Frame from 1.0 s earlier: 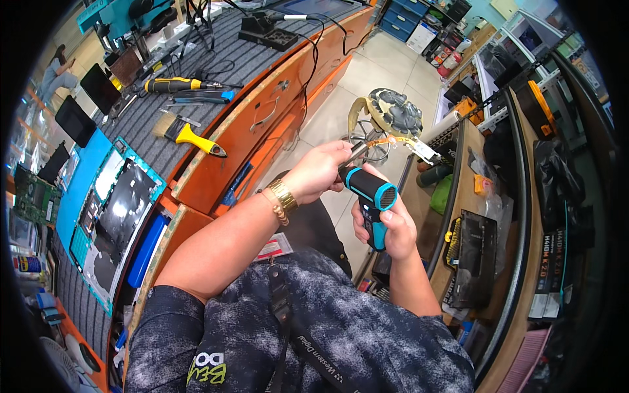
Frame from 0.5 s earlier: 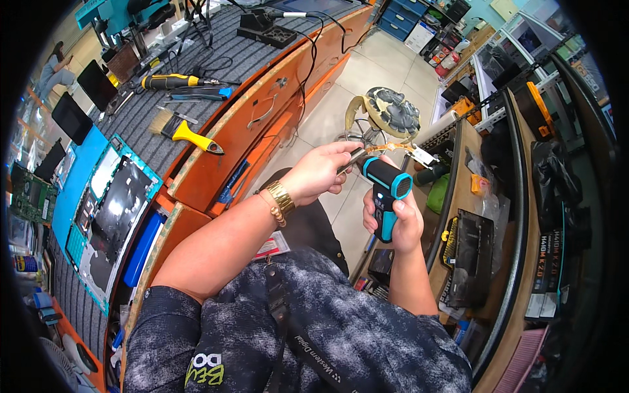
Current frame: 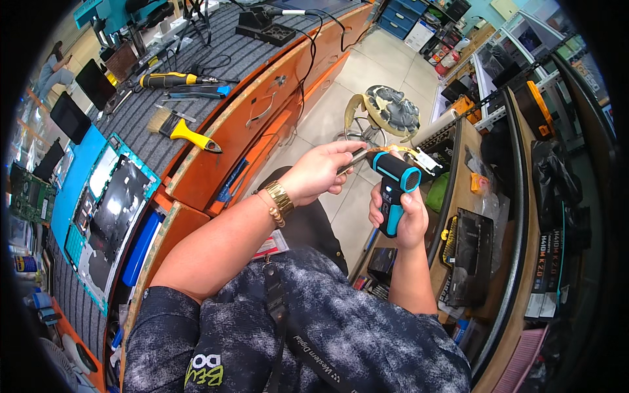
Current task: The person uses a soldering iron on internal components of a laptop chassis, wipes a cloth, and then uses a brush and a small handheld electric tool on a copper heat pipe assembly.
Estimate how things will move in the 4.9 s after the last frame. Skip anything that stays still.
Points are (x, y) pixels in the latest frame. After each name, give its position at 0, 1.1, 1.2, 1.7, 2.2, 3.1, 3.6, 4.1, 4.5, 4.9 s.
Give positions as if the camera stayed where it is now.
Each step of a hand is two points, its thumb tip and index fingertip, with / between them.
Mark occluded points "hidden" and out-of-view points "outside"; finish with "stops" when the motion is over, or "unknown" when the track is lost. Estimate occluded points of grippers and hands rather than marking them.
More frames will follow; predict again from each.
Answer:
black and teal handheld air blower: hidden (390, 185) (390, 185) (381, 191) (364, 201) (391, 185) (380, 200) (403, 184) (398, 195) (367, 197)
copper heat pipe assembly: (387, 149) (378, 149) (370, 149) (361, 133) (359, 136) (357, 154) (358, 136) (377, 134) (363, 136) (340, 137)
left hand: (351, 158)/(367, 149) (347, 154)/(363, 148) (347, 151)/(362, 145) (346, 154)/(356, 145) (343, 151)/(354, 145) (345, 155)/(361, 153) (351, 163)/(355, 157) (343, 179)/(351, 165) (337, 166)/(350, 157) (323, 155)/(338, 151)

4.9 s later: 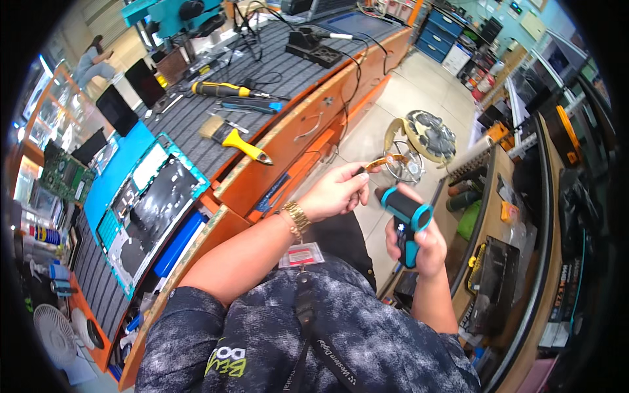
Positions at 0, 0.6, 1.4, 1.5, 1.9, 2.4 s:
black and teal handheld air blower: (405, 218) (388, 210) (213, 97) (199, 101) (205, 98) (205, 98)
copper heat pipe assembly: (383, 160) (365, 164) (271, 200) (265, 203) (199, 207) (205, 165)
left hand: (367, 176)/(381, 173) (353, 173)/(368, 179) (246, 224)/(263, 221) (239, 230)/(256, 225) (175, 244)/(186, 225) (185, 205)/(190, 187)
right hand: (424, 232)/(402, 186) (403, 228)/(378, 185) (224, 116)/(219, 81) (213, 113)/(207, 85) (237, 88)/(236, 79) (284, 191)/(282, 185)

